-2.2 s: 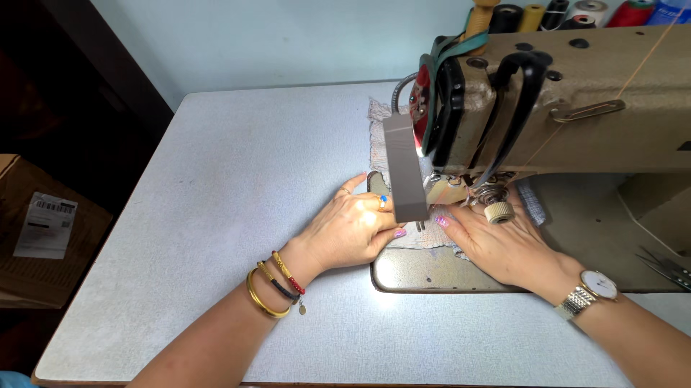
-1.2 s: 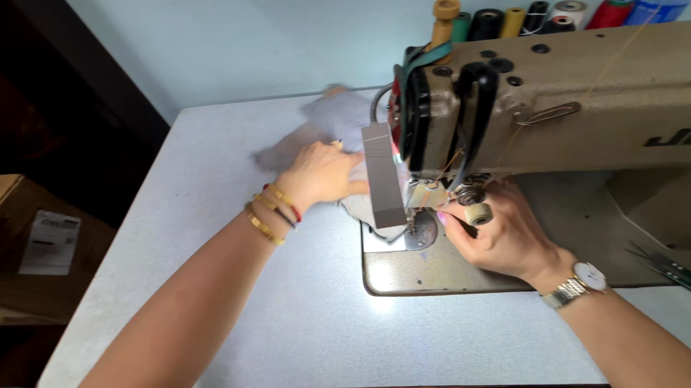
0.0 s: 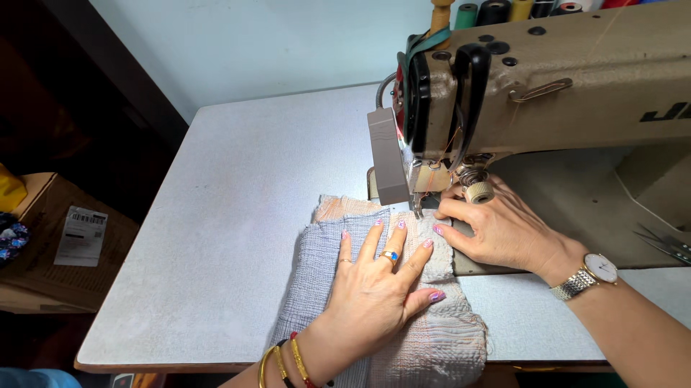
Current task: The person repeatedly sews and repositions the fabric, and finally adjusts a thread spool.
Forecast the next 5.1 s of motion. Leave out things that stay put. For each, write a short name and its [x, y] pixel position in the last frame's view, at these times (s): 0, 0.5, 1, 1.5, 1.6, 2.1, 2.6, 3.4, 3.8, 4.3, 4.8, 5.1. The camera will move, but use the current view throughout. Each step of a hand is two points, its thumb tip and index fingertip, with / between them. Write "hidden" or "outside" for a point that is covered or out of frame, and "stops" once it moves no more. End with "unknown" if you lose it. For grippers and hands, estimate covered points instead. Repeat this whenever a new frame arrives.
blue, peach and grey patchwork fabric: [378, 302] [384, 297] [388, 282] [382, 276] [382, 274] [383, 264] [375, 253] [373, 222] [368, 213] [361, 188] [357, 177] [356, 171]
left hand: [440, 296]/[429, 245] [443, 290]/[433, 237] [451, 277]/[429, 224] [446, 318]/[437, 259] [445, 315]/[437, 256] [441, 285]/[433, 233] [433, 293]/[427, 244] [419, 264]/[423, 229] [422, 268]/[423, 237] [417, 239]/[418, 225] [412, 224]/[409, 216] [407, 217]/[402, 212]
right hand: [442, 227]/[449, 219] [444, 222]/[442, 211] [461, 221]/[439, 224] [464, 225]/[445, 232] [466, 224]/[443, 230] [462, 209]/[431, 201] [460, 221]/[437, 230] [469, 220]/[434, 224] [466, 215]/[436, 220] [453, 220]/[444, 232] [444, 221]/[441, 236] [450, 216]/[441, 229]

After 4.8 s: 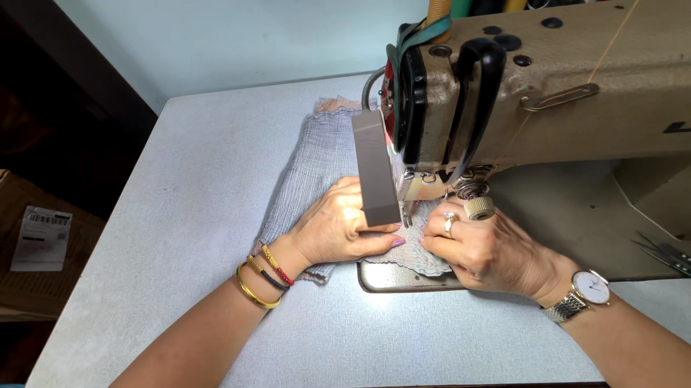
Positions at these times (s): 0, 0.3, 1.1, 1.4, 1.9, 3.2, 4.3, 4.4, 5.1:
blue, peach and grey patchwork fabric: [341, 185] [341, 178] [342, 160] [339, 162] [295, 280] [484, 320] [470, 282] [468, 276] [465, 276]
left hand: [402, 237]/[399, 228] [397, 228]/[391, 222] [394, 214]/[389, 204] [385, 198]/[376, 167] [361, 264]/[322, 232] [443, 305]/[396, 237] [426, 239]/[404, 180] [425, 231]/[407, 177] [424, 314]/[410, 299]
right hand: [439, 236]/[435, 252] [444, 229]/[435, 243] [449, 212]/[414, 204] [454, 215]/[420, 203] [409, 278]/[380, 263] [475, 297]/[480, 246] [458, 229]/[459, 188] [455, 221]/[455, 181] [450, 279]/[446, 230]

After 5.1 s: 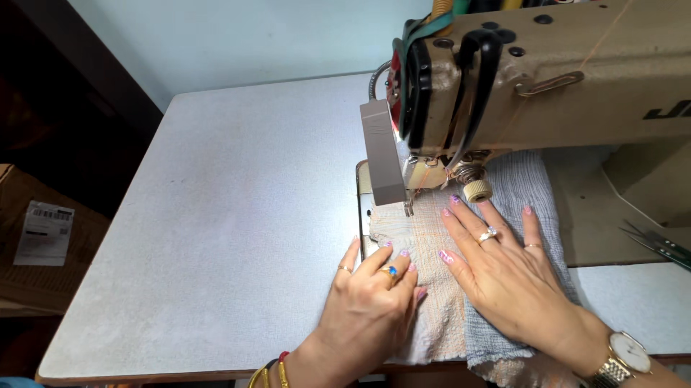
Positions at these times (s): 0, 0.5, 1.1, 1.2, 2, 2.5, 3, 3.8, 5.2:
blue, peach and grey patchwork fabric: [464, 257] [455, 236] [449, 216] [447, 209] [438, 203] [433, 199] [425, 198] [418, 156] [351, 290]
left hand: [426, 290]/[413, 277] [409, 260]/[395, 262] [399, 234]/[400, 224] [396, 230]/[399, 222] [389, 203]/[392, 198] [394, 238]/[390, 234] [389, 219]/[384, 217] [420, 148]/[405, 127] [418, 298]/[421, 248]
right hand: [450, 261]/[446, 216] [443, 234]/[442, 193] [443, 212]/[442, 190] [436, 206]/[447, 191] [436, 180]/[449, 179] [439, 215]/[433, 193] [428, 204]/[433, 192] [430, 189]/[457, 199] [447, 219]/[434, 221]

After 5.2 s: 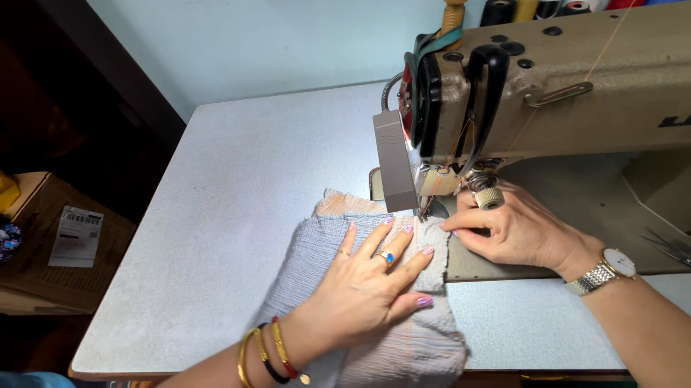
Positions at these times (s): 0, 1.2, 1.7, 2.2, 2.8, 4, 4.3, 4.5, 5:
blue, peach and grey patchwork fabric: [362, 296] [389, 285] [387, 281] [386, 270] [376, 255] [367, 212] [363, 194] [362, 184] [363, 181]
left hand: [428, 306]/[432, 256] [455, 297]/[437, 237] [452, 322]/[439, 261] [443, 297]/[434, 238] [438, 308]/[432, 253] [420, 259]/[429, 243] [413, 245]/[420, 232] [413, 237]/[423, 226] [402, 242]/[419, 242]
right hand: [457, 227]/[445, 229] [469, 223]/[441, 229] [469, 230]/[442, 236] [466, 215]/[437, 210] [453, 232]/[440, 235] [456, 218]/[446, 239] [462, 214]/[442, 221] [462, 213]/[431, 218] [450, 227]/[442, 246]

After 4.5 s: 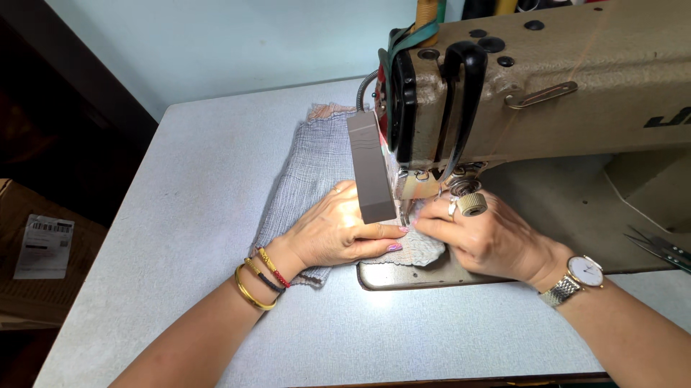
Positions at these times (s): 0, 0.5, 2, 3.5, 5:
blue, peach and grey patchwork fabric: [341, 189] [343, 185] [320, 182] [494, 314] [477, 281]
left hand: [397, 244]/[406, 231] [385, 249]/[402, 249] [359, 209]/[359, 185] [440, 313]/[399, 243] [421, 253]/[392, 201]
right hand: [446, 217]/[414, 223] [434, 234]/[426, 253] [451, 220]/[414, 216] [457, 302]/[445, 252] [443, 242]/[438, 202]

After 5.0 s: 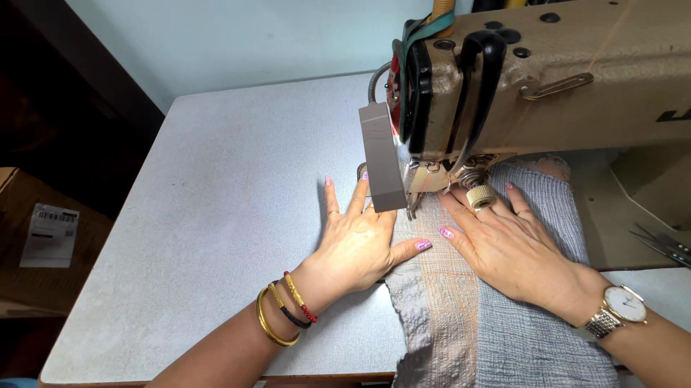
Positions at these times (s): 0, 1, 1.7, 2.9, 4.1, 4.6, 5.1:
blue, peach and grey patchwork fabric: [480, 275] [469, 258] [464, 246] [448, 217] [430, 202] [427, 186] [394, 154]
left hand: [426, 246]/[397, 194] [437, 298]/[417, 270] [416, 272]/[407, 234] [398, 222]/[403, 189] [393, 239]/[394, 236] [388, 188]/[392, 188] [408, 169]/[395, 166]
right hand: [447, 236]/[443, 196] [445, 274]/[441, 229] [445, 248]/[439, 201] [427, 190]/[450, 202] [428, 213]/[433, 199] [423, 196]/[446, 206] [442, 208]/[441, 205]

